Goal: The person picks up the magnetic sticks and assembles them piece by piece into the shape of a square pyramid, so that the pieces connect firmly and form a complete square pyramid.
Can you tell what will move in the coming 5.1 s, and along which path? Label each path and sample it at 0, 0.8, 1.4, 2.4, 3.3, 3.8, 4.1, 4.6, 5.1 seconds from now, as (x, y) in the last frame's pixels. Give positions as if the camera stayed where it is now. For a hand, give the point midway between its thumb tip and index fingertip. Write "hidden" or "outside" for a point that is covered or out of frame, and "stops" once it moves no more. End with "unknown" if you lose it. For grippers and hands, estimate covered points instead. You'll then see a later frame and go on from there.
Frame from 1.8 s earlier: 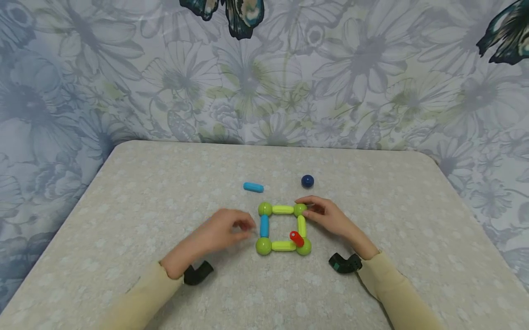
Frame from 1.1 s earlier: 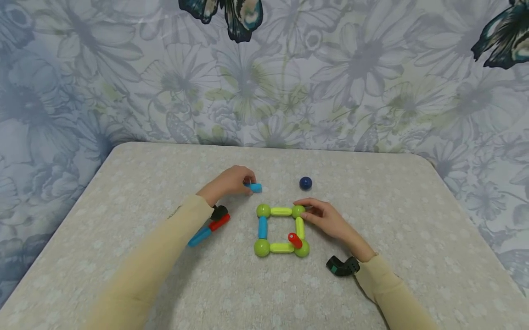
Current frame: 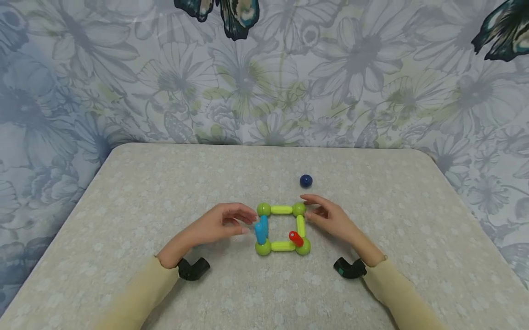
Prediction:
light blue magnetic stick: (260, 234) (266, 246) (286, 245) (286, 244) (286, 244) (286, 244) (286, 244) (294, 249) (304, 217)
light blue magnetic stick: (201, 238) (201, 238) hidden (200, 229) (252, 223) (255, 223) (254, 224) (256, 238) (281, 243)
red magnetic stick: (296, 238) (299, 234) (297, 213) (297, 213) (297, 213) (297, 213) (297, 213) (294, 214) (275, 200)
left hand: (247, 221) (250, 221) (241, 234) (202, 229) (251, 214) (250, 211) (248, 197) (248, 213) (243, 237)
right hand: (297, 207) (295, 235) (290, 211) (290, 210) (289, 210) (292, 209) (299, 226) (285, 250) (292, 216)

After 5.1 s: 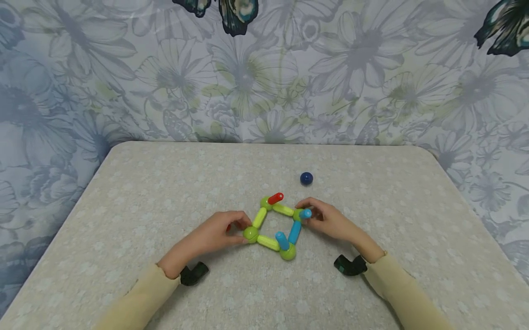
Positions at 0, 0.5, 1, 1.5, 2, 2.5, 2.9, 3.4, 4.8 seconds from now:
square frame of magnetic sticks and green balls: (276, 226) (276, 225) (273, 225) (268, 234) (267, 233) (267, 233) (264, 235) (259, 238) (261, 240)
light blue magnetic stick: (305, 214) (304, 209) (299, 207) (291, 210) (290, 210) (290, 210) (281, 212) (271, 220) (273, 221)
light blue magnetic stick: (282, 241) (285, 238) (285, 238) (283, 245) (279, 236) (278, 237) (276, 239) (271, 243) (273, 246)
red magnetic stick: (275, 198) (272, 196) (266, 199) (257, 207) (256, 206) (256, 206) (254, 210) (248, 218) (249, 221)
red magnetic stick: (220, 222) (220, 221) (252, 230) (252, 241) (254, 235) (254, 235) (251, 238) (247, 241) (249, 243)
left hand: (244, 236) (217, 225) (247, 232) (247, 245) (252, 237) (238, 205) (250, 213) (244, 222) (245, 242)
right hand: (293, 214) (291, 209) (286, 208) (298, 221) (268, 238) (290, 212) (269, 214) (262, 221) (277, 229)

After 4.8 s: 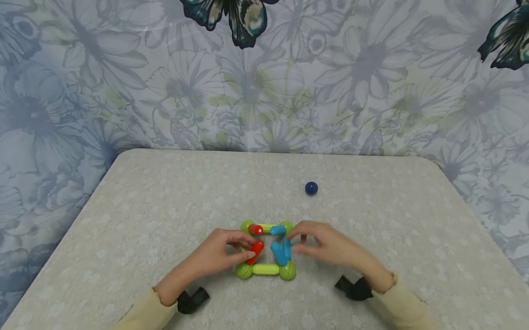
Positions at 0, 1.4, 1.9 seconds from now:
dark blue magnetic ball: (312, 188) (268, 228) (267, 237)
right hand: (283, 238) (258, 229) (255, 239)

